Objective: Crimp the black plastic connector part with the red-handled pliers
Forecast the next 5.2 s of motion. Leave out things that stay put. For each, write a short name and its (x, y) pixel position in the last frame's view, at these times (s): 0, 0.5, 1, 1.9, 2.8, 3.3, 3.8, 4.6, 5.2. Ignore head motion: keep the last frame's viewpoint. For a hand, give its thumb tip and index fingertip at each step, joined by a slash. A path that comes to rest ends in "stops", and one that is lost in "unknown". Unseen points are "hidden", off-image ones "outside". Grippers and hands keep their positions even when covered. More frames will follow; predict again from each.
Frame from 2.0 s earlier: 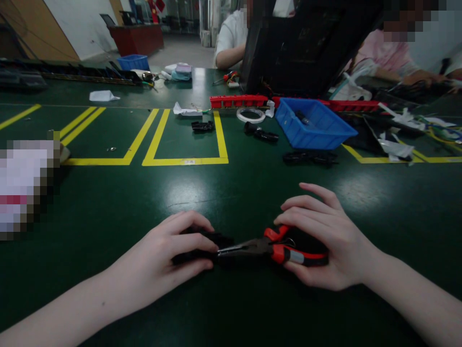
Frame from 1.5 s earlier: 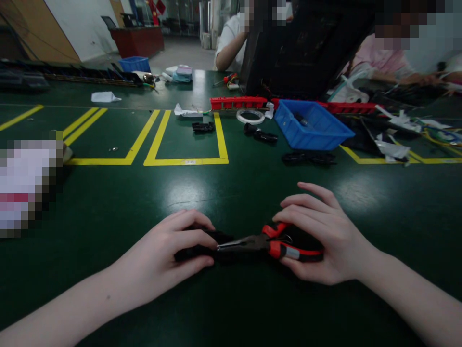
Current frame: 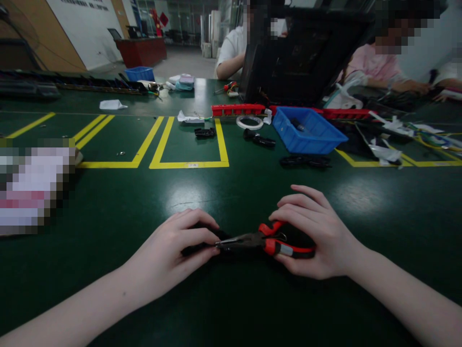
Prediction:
red-handled needle-nose pliers: (263, 241) (264, 241) (265, 242) (265, 243) (264, 241) (267, 232) (274, 220) (264, 237) (263, 237)
black plastic connector part: (207, 246) (208, 247) (208, 250) (209, 250) (218, 252) (214, 246) (215, 241) (212, 242) (210, 240)
left hand: (211, 244)/(224, 248) (212, 246)/(223, 249) (211, 253)/(222, 247) (211, 252)/(220, 250) (212, 253)/(226, 243) (213, 250)/(221, 240) (212, 245)/(215, 240) (211, 246)/(221, 243) (212, 246)/(219, 243)
right hand: (279, 248)/(272, 222) (279, 249)/(271, 224) (279, 250)/(272, 224) (278, 252)/(271, 226) (278, 253)/(270, 226) (283, 244)/(277, 217) (288, 235)/(286, 207) (276, 254)/(271, 219) (277, 253)/(274, 221)

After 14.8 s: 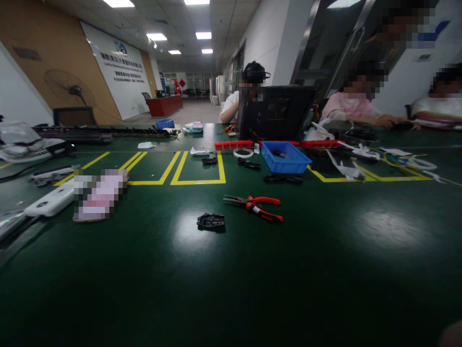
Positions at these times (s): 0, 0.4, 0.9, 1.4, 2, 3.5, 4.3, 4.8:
black plastic connector part: (212, 222) (212, 222) (212, 222) (212, 222) (219, 219) (217, 218) (212, 210) (214, 211)

